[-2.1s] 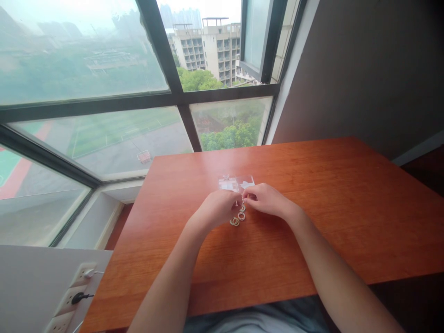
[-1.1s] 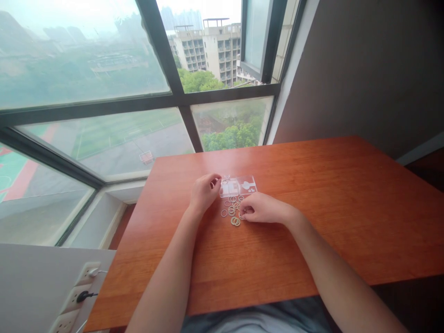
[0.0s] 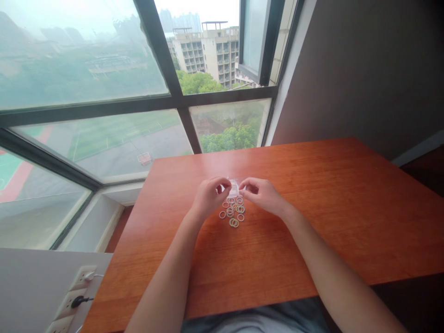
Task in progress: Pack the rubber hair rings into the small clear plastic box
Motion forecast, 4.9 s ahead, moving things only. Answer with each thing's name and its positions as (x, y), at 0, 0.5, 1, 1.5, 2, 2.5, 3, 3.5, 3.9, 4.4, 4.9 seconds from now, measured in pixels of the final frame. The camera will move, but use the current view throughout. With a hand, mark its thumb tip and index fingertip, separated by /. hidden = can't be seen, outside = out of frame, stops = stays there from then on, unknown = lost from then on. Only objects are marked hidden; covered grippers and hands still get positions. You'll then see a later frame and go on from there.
cream hair ring: (241, 217) (241, 217) (239, 206) (238, 188) hidden hidden hidden hidden hidden hidden hidden
pale yellow hair ring: (240, 209) (240, 209) (240, 209) (240, 209) (240, 209) (240, 209) (240, 209) (240, 209) (240, 209) (238, 208) (238, 199)
left hand: (227, 189)/(230, 189) (217, 184)/(219, 184) (221, 186)/(225, 185) (236, 191)/(239, 190) (216, 182)/(218, 182) (217, 183)/(219, 180) (223, 190)/(225, 190) (226, 198)/(229, 200) (226, 199)/(229, 202) (224, 204)/(225, 207) (223, 209)/(228, 212)
right hand: (242, 194)/(241, 194) (248, 221)/(242, 223) (245, 209)/(244, 212) (241, 192)/(240, 192) (240, 193)/(238, 193) (243, 199)/(240, 200) (241, 206)/(239, 207) (248, 210)/(246, 211) (246, 208)/(243, 211) (242, 212)/(242, 214) (241, 203)/(241, 204)

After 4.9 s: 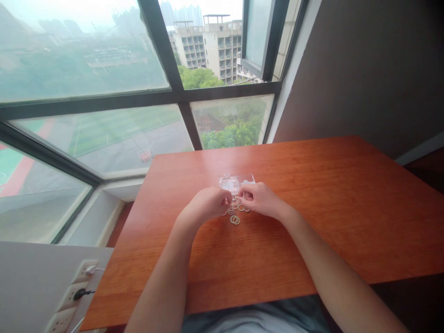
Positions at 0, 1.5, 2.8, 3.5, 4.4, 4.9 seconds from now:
pale yellow hair ring: (239, 196) (240, 190) (236, 176) hidden hidden hidden
left hand: (223, 206)/(229, 209) (225, 207)/(227, 210) (221, 191)/(223, 194) (226, 175)/(227, 176) (220, 197)/(223, 201) (228, 209)/(229, 215)
right hand: (242, 200)/(242, 201) (242, 192)/(243, 193) (237, 178)/(236, 178) (241, 186)/(237, 187) (240, 203)/(236, 205) (239, 205)/(236, 207)

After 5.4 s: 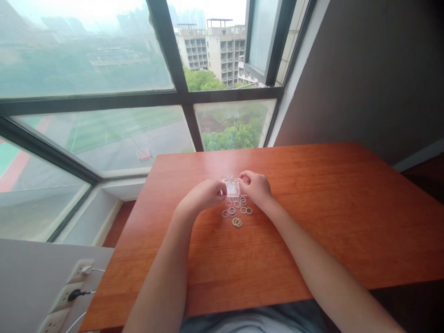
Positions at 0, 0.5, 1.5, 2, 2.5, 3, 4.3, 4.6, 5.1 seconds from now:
pair of yellow-green hair rings: (237, 222) (237, 222) (231, 194) (228, 182) (231, 178) stops
pale yellow hair ring: (232, 211) (232, 211) (232, 211) (232, 211) (232, 211) (233, 212) (239, 182) hidden hidden
left hand: (221, 197)/(225, 200) (222, 197)/(226, 200) (233, 208)/(235, 213) (225, 184)/(225, 185) (229, 178)/(230, 178) (227, 178)/(228, 178) (234, 183)/(236, 184) (229, 179)/(231, 177) (221, 180)/(225, 179)
right hand: (240, 180)/(240, 180) (243, 180)/(240, 180) (247, 186)/(243, 185) (240, 208)/(239, 211) (237, 210)/(236, 213) (237, 208)/(237, 210) (243, 186)/(242, 185) (243, 190)/(242, 191) (251, 205)/(249, 207)

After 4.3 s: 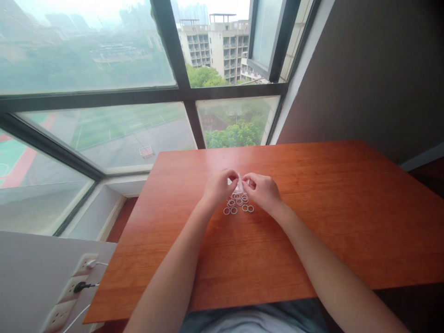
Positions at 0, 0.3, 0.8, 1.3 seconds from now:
left hand: (235, 180)/(237, 181) (230, 176)/(232, 174) (223, 177)/(226, 176) (224, 178)/(228, 176)
right hand: (244, 184)/(243, 183) (245, 188)/(243, 188) (252, 203)/(250, 205) (247, 200)/(245, 202)

